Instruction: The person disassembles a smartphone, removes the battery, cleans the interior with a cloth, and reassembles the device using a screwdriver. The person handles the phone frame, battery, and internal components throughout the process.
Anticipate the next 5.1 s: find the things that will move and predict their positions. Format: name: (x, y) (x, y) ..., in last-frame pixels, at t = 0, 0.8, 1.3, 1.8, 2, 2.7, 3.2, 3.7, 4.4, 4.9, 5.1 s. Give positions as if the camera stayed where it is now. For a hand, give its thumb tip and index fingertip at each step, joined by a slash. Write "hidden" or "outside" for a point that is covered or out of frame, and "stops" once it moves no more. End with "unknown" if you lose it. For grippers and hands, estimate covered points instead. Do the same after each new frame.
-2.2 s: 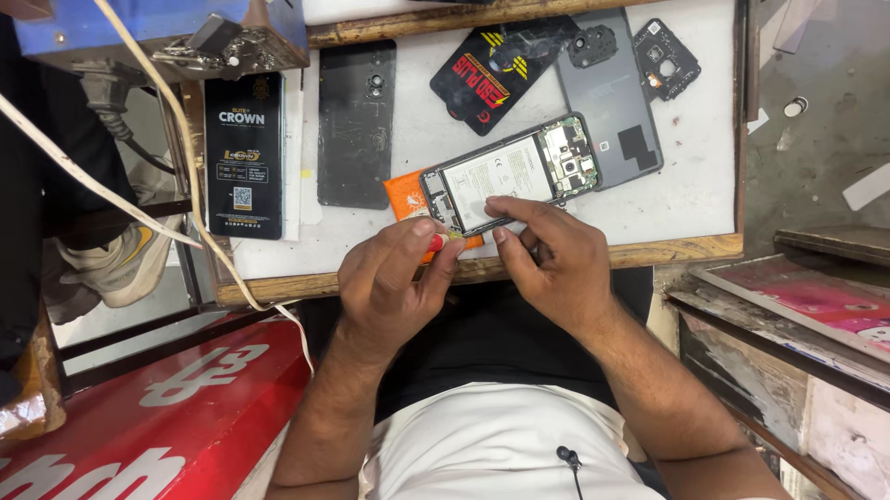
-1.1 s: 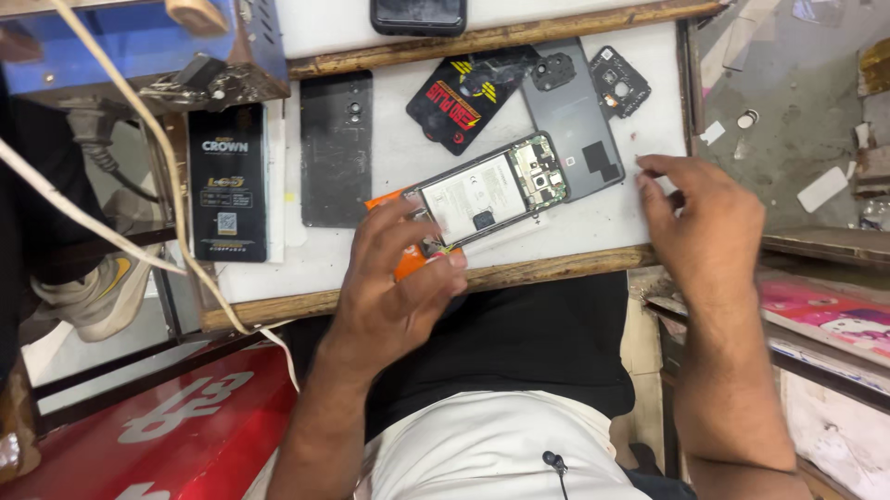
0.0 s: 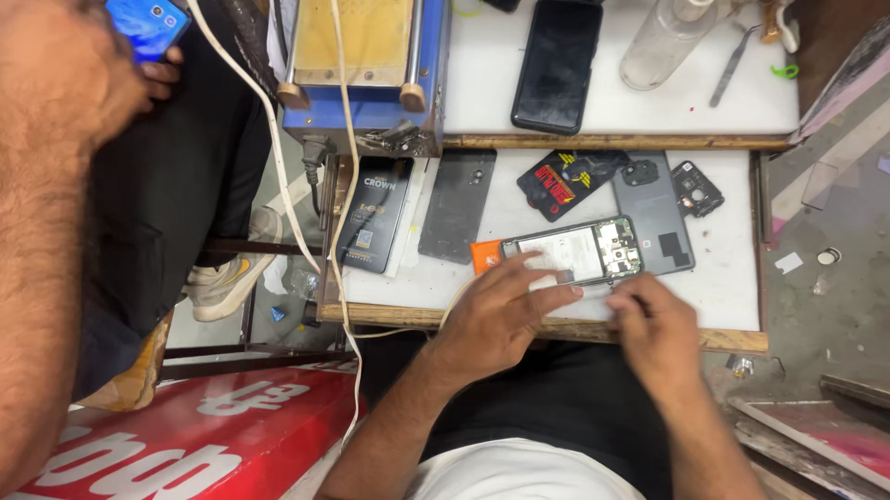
red screwdriver with white cap: hidden hidden (538, 294) (553, 303) (508, 288) (524, 290) hidden hidden hidden hidden hidden
opened smartphone with white battery: (572, 254) (572, 254) (572, 254) (572, 254) (590, 269) (594, 261) stops
white charging cable: (403, 329) (410, 332) (487, 319) (507, 292) (542, 308) stops
left hand: (541, 312)/(570, 292) (542, 307)/(563, 283) (557, 303)/(533, 267) (560, 308)/(544, 283) (527, 290)/(503, 265) (538, 295)/(523, 268) (553, 319)/(570, 304) (542, 304)/(560, 295) (546, 311)/(556, 289) (561, 304)/(580, 292) (560, 320)/(589, 302)
right hand: (615, 296)/(614, 301) (565, 311)/(570, 296) (561, 319)/(573, 308) (561, 325)/(578, 292) (570, 315)/(580, 285) (578, 299)/(581, 291) (585, 301)/(586, 292) (645, 328)/(652, 305) (685, 240)/(696, 216) (667, 310)/(668, 274) (636, 430)/(603, 375)

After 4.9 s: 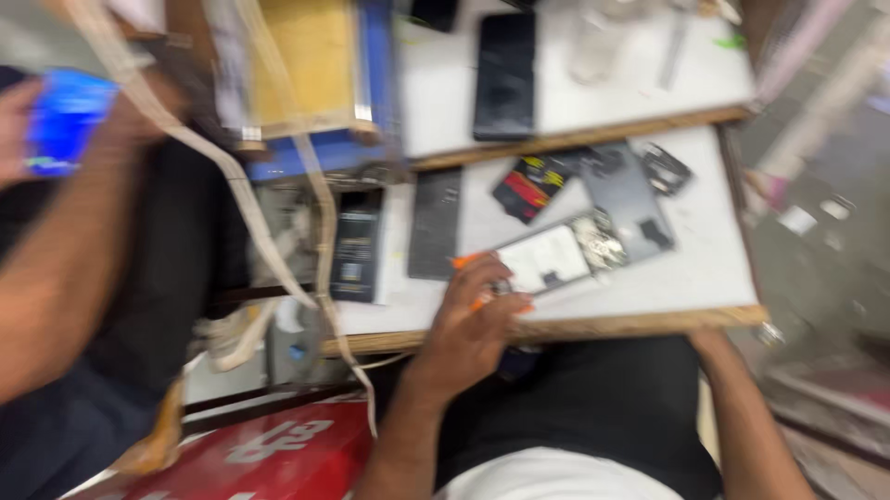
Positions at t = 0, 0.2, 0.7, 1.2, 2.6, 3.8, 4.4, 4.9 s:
red screwdriver with white cap: hidden hidden hidden (434, 312) (445, 264) (440, 259) (397, 255) (414, 251)
opened smartphone with white battery: (553, 258) (553, 258) (553, 258) (553, 258) (553, 258) (520, 275) stops
left hand: (511, 314)/(520, 300) (512, 330)/(528, 309) (473, 327)/(485, 309) (458, 312)/(427, 291) (489, 332)/(455, 256) (476, 335)/(454, 253) (434, 284)/(422, 247) (412, 281)/(432, 238)
right hand: (636, 297)/(631, 262) (610, 424)/(572, 374) (590, 390)/(556, 326) (687, 271)/(689, 252) (661, 246)/(667, 239) (679, 236)/(686, 231) (677, 234)/(691, 232) (686, 231)/(688, 214)

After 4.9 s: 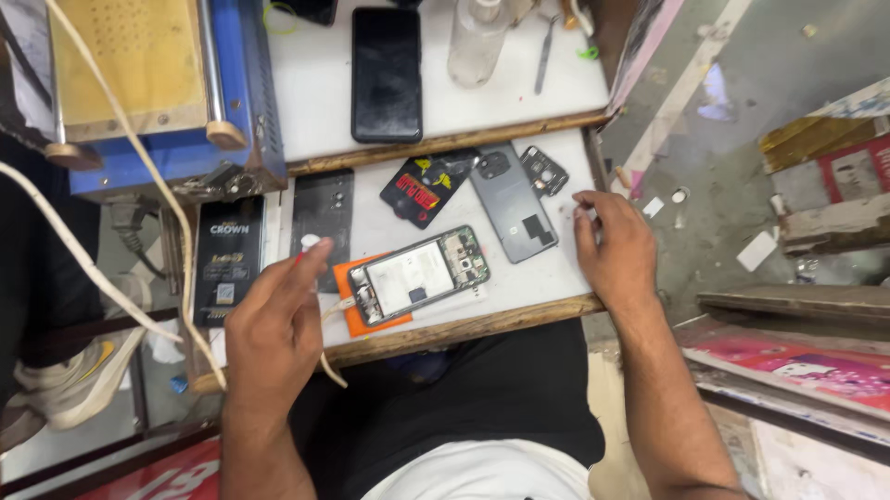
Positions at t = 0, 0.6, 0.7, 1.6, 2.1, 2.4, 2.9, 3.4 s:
red screwdriver with white cap: (305, 254) hidden hidden (469, 265) (461, 306) (426, 323) (447, 279) (454, 261)
opened smartphone with white battery: (419, 275) (419, 275) (419, 275) (419, 275) (419, 275) (419, 275) (456, 245) (447, 230)
black motherboard cover plate: (544, 171) (546, 170) (548, 168) (607, 167) (464, 259) (440, 289) (458, 268) (458, 264)
left hand: (306, 287)/(323, 239) (330, 298)/(337, 250) (337, 298)/(339, 250) (492, 264)/(474, 251) (487, 321)/(464, 267) (444, 330)/(431, 279) (462, 303)/(446, 234) (466, 299)/(447, 229)
right hand: (579, 215)/(580, 199) (557, 195)/(567, 148) (562, 186)/(571, 150) (633, 188)/(655, 164) (495, 280)/(507, 260) (467, 305)/(476, 285) (502, 286)/(501, 266) (488, 290)/(486, 265)

